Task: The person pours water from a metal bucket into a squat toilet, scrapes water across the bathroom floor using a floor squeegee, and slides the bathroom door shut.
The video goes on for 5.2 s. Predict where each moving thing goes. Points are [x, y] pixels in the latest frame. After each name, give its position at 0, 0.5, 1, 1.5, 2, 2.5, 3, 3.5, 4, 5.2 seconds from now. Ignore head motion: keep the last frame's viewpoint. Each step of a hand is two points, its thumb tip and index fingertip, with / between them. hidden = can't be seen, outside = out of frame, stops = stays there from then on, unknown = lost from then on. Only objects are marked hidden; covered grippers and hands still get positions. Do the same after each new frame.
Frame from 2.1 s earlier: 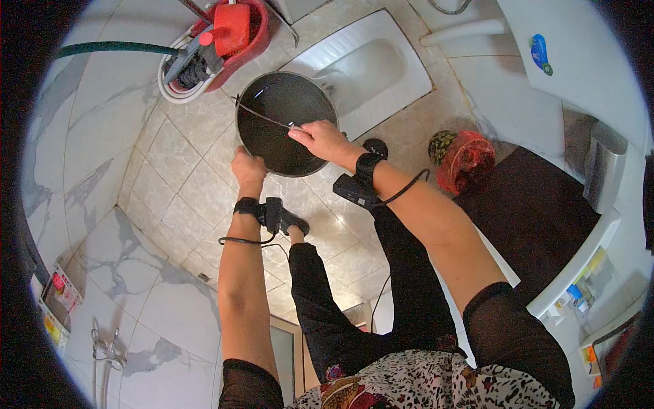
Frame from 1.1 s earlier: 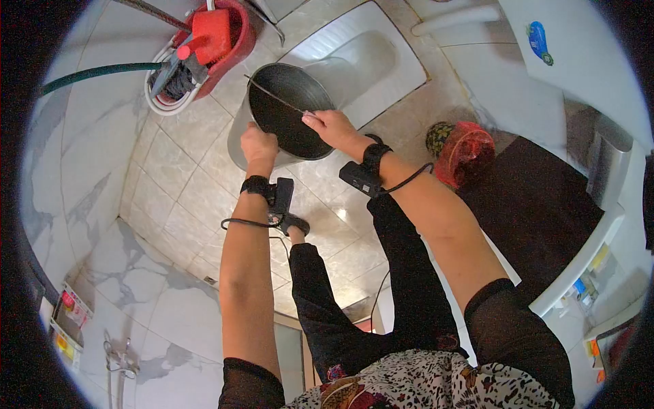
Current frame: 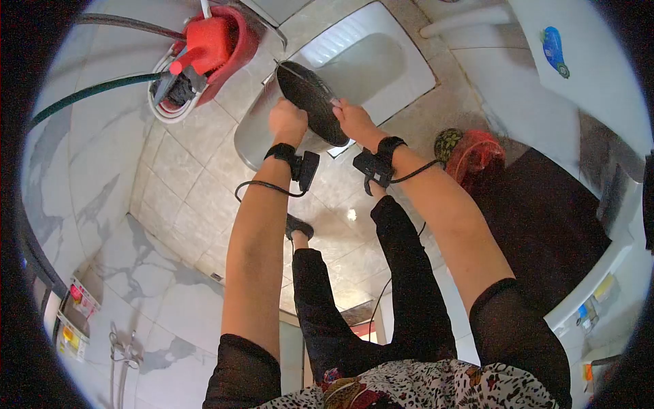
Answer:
metal bucket: [286, 116] [290, 114] [292, 118] [288, 118] [276, 130] [255, 180] [231, 212] [182, 268] [170, 280] [168, 276]
left hand: [297, 112]/[289, 109] [312, 100]/[304, 96] [334, 93]/[327, 90] [327, 93]/[321, 89] [261, 147]/[259, 143] [222, 240]/[211, 235] [219, 318]/[212, 314] [233, 348]/[230, 346] [252, 353]/[253, 352] [229, 348]/[232, 346]
right hand: [335, 108]/[339, 107] [346, 98]/[342, 96] [368, 98]/[364, 95] [362, 100]/[357, 96] [315, 116]/[316, 112] [255, 192]/[259, 188] [200, 248]/[211, 250] [167, 297]/[169, 298] [157, 300]/[160, 301] [155, 303]/[155, 300]

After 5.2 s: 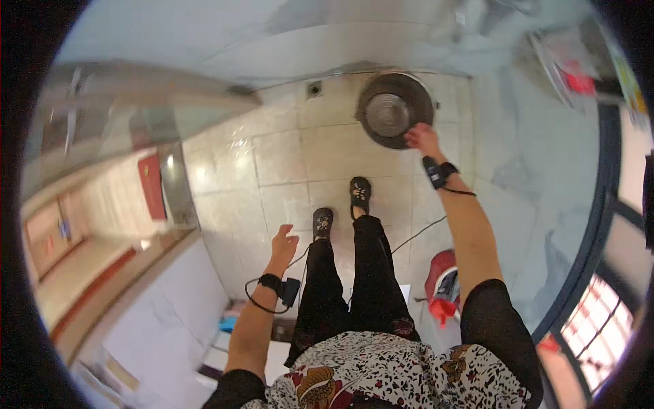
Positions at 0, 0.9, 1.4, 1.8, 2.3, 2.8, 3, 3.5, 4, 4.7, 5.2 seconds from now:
long-handled floor squeegee: [469, 322] [469, 322] [469, 322] [469, 322] [463, 333] [453, 341] [444, 345] [433, 344] [448, 233] [468, 140] [421, 227]
left hand: [297, 237]/[291, 227] [335, 264]/[337, 250] [404, 301]/[409, 292] [417, 305]/[421, 298] [418, 306]/[421, 299] [410, 304]/[411, 297] [411, 308]/[412, 300] [399, 298]/[399, 292] [446, 275]/[437, 258] [469, 165]/[467, 163] [394, 277]/[395, 274]
right hand: [415, 129]/[414, 124] [420, 323]/[420, 320] [470, 336]/[474, 336] [481, 332]/[482, 333] [467, 351]/[469, 350] [453, 369]/[451, 368] [447, 376]/[444, 375] [428, 382]/[424, 381] [431, 278]/[437, 275] [459, 157]/[463, 156] [403, 269]/[411, 265]

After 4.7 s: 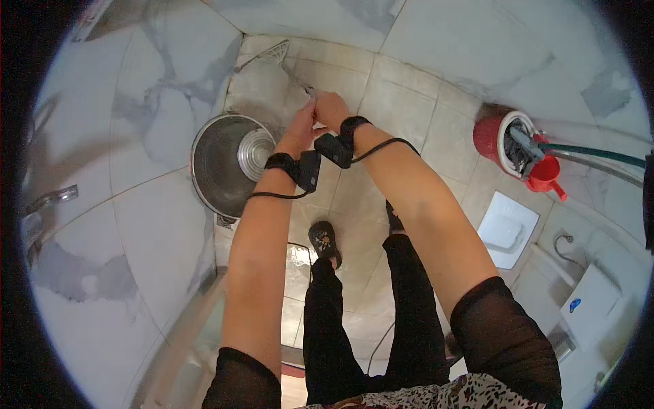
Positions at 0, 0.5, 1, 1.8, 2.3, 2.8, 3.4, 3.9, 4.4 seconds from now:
long-handled floor squeegee: [297, 81] [406, 194] [343, 169] [453, 240] [463, 249] [478, 240] [469, 270] [334, 253] [446, 281]
left hand: [321, 101]/[325, 98] [438, 277]/[440, 266] [376, 229]/[380, 235] [451, 282]/[446, 283] [460, 297]/[457, 293] [468, 289]/[463, 287] [462, 314]/[458, 313] [362, 282]/[360, 286] [455, 316]/[450, 315]
right hand: [315, 107]/[316, 98] [436, 262]/[441, 245] [358, 229]/[353, 229] [476, 299]/[473, 290] [468, 299]/[468, 304] [477, 297]/[477, 301] [472, 325]/[470, 327] [365, 297]/[365, 299] [455, 339]/[453, 340]

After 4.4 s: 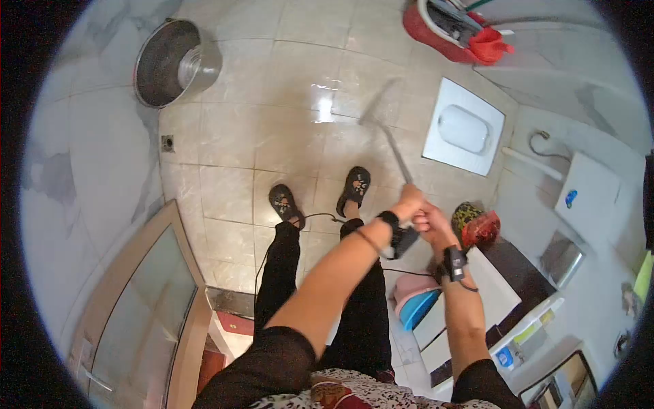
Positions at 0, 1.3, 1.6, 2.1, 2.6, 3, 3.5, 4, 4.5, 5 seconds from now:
long-handled floor squeegee: [391, 142] [455, 136] [444, 131] [461, 155] [255, 180] [209, 177] [343, 174] [477, 168] [400, 177] [491, 160]
left hand: [419, 196]/[413, 198] [468, 183]/[462, 183] [454, 167]/[447, 166] [480, 210]/[472, 208] [289, 196]/[296, 198] [223, 184]/[228, 185] [393, 204]/[385, 201] [498, 202]/[495, 201] [413, 197]/[413, 198] [504, 194]/[502, 191]
right hand: [418, 200]/[416, 203] [472, 183]/[471, 185] [466, 172]/[468, 176] [485, 214]/[483, 213] [295, 205]/[290, 207] [222, 193]/[224, 196] [395, 212]/[388, 209] [499, 208]/[497, 208] [428, 205]/[419, 205] [509, 201]/[506, 202]

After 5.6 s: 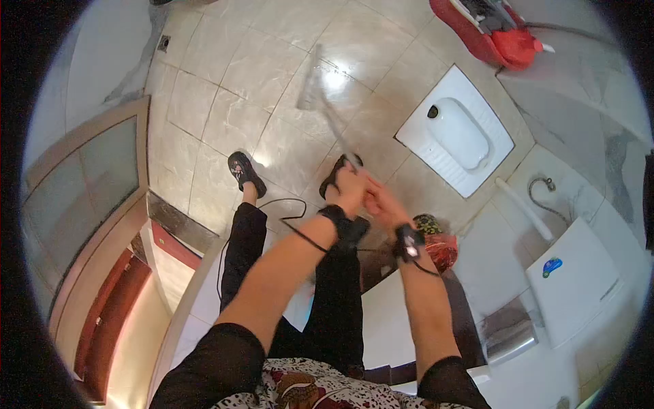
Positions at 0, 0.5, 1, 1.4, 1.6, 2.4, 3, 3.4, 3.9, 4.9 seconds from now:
long-handled floor squeegee: [333, 125] [366, 121] [338, 141] [174, 134] [123, 159] [98, 110] [93, 95] [101, 98] [107, 114] [114, 178]
frosted glass bathroom door: [87, 199] [87, 199] [87, 199] [87, 199] [87, 199] [87, 199] [55, 214] [58, 249] [112, 280] [133, 267]
left hand: [362, 172]/[359, 172] [397, 193]/[388, 179] [372, 189]/[373, 185] [114, 166]/[112, 159] [90, 186]/[88, 182] unknown
right hand: [365, 180]/[360, 178] [393, 209]/[388, 206] [367, 194]/[362, 207] [205, 192]/[214, 199] [143, 194]/[149, 199] [106, 107]/[103, 107] [100, 91]/[98, 90] [109, 96]/[112, 94] [116, 115]/[118, 112] [122, 169]/[122, 168]

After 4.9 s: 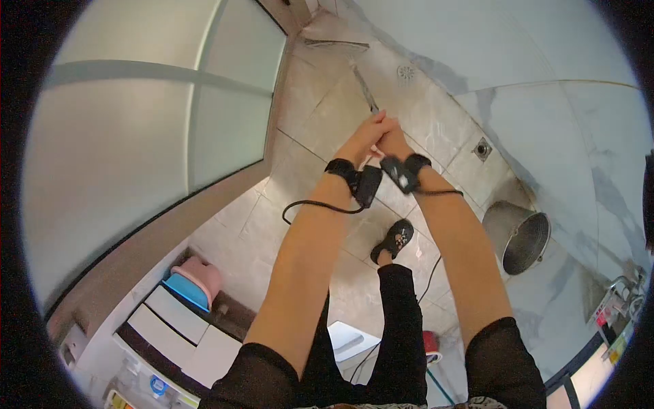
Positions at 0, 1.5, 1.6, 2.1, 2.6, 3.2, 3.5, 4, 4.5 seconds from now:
long-handled floor squeegee: [362, 83] [367, 182] [371, 152] [408, 217] [498, 194] [440, 265] [447, 237] [425, 213] [345, 109]
frosted glass bathroom door: [158, 118] [144, 119] [143, 118] [152, 121] [199, 98] outside outside [410, 33] [448, 11]
left hand: [393, 117]/[391, 117] [185, 205]/[181, 198] [187, 207]/[183, 200] [246, 240]/[250, 228] [387, 218]/[375, 208] [530, 145]/[508, 130] [537, 123]/[513, 102] [500, 137]/[488, 92] [357, 158]/[377, 174]
right hand: [373, 130]/[372, 124] [400, 257]/[404, 236] [403, 230]/[408, 207] [427, 288]/[431, 269] [481, 235]/[484, 228] [426, 320]/[435, 304] [436, 305]/[446, 288] [416, 252]/[428, 235] [359, 158]/[364, 156]

